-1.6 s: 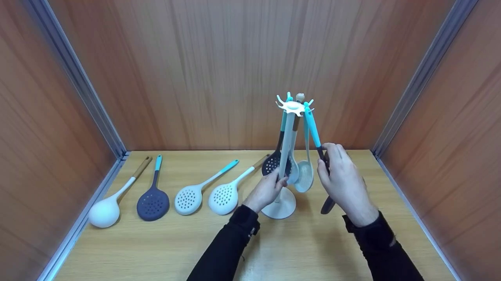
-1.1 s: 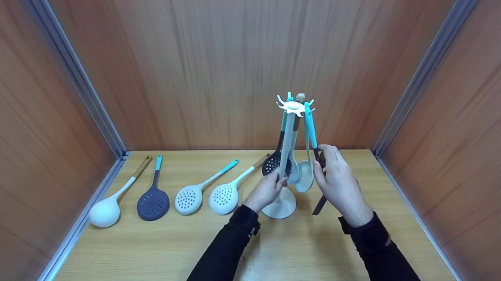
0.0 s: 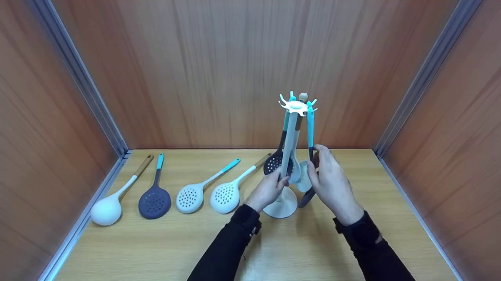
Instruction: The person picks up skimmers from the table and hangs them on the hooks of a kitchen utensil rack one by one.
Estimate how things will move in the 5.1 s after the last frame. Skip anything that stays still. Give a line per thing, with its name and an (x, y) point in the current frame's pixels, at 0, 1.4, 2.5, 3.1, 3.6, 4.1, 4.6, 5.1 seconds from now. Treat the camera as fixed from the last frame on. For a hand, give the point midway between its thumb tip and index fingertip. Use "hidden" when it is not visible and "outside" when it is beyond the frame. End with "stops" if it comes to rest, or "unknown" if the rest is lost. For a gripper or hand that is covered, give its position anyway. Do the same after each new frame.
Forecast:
left hand: (286, 177) (285, 176) (285, 176) (284, 175) (274, 181) (256, 181) (242, 176) (243, 173)
right hand: (306, 155) (300, 163) (283, 159) stops

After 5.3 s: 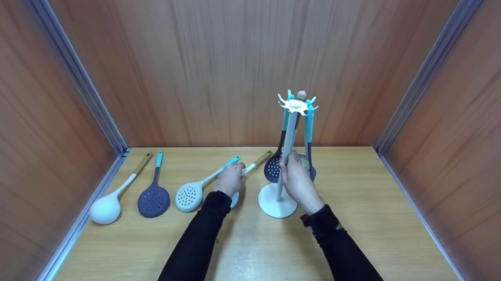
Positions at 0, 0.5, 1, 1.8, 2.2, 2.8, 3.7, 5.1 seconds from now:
white skimmer with wooden handle: (240, 176) (240, 176) (240, 175) (238, 168) (236, 164) (235, 159) (236, 148) (244, 139)
left hand: (241, 172) (239, 174) (237, 174) (234, 166) (232, 162) (231, 156) (234, 147) (242, 138)

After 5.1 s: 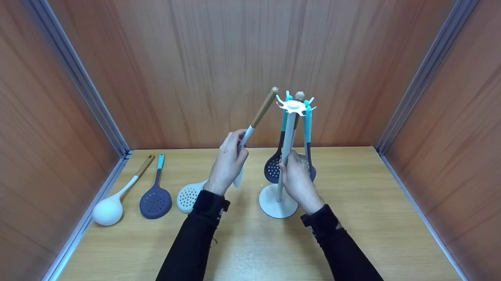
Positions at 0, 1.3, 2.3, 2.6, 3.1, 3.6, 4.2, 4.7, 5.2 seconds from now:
white skimmer with wooden handle: (244, 140) (247, 142) (255, 144) (256, 145) (261, 145) (262, 145) (266, 144) stops
left hand: (242, 139) (244, 142) (250, 145) (252, 147) (256, 149) (257, 151) (250, 151) (241, 156) (231, 160)

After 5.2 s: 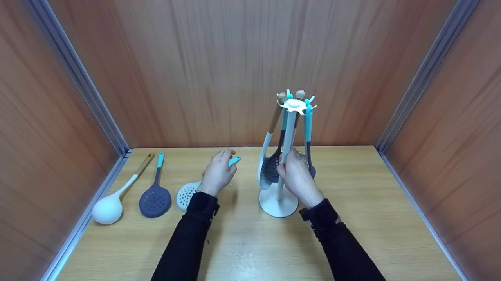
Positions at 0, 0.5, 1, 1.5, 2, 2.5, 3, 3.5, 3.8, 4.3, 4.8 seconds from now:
light gray skimmer with turquoise handle: (204, 182) (204, 182) (204, 182) (206, 181) (206, 181) (206, 180) (210, 176) (212, 171) (214, 170) (216, 168) (218, 166)
left hand: (231, 158) (223, 162) (217, 169) (213, 175) (210, 179) (208, 178) (209, 173) (212, 168) (214, 167) (215, 165) (218, 162)

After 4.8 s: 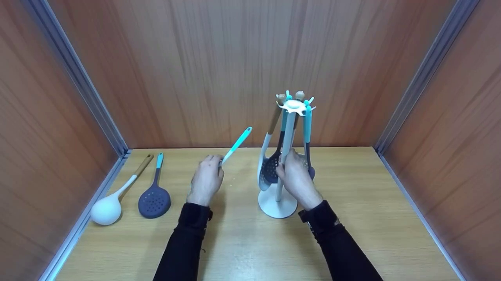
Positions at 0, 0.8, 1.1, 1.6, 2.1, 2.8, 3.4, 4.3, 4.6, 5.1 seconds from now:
light gray skimmer with turquoise handle: (218, 166) (221, 164) (222, 163) (224, 161) (228, 159) (234, 157) (239, 155) (242, 153) stops
left hand: (218, 163) (220, 161) (221, 160) (222, 159) (226, 157) (233, 155) (236, 153) (239, 151) stops

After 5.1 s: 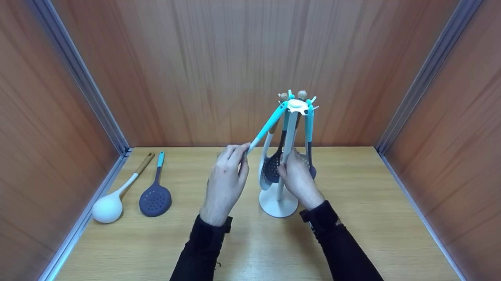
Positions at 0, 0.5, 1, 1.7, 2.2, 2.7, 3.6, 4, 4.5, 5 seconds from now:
light gray skimmer with turquoise handle: (247, 154) (248, 156) (253, 156) (261, 155) stops
left hand: (244, 152) (246, 154) (250, 156) (256, 157) (259, 159) (259, 160) (240, 158) (229, 156) (214, 154) (198, 157)

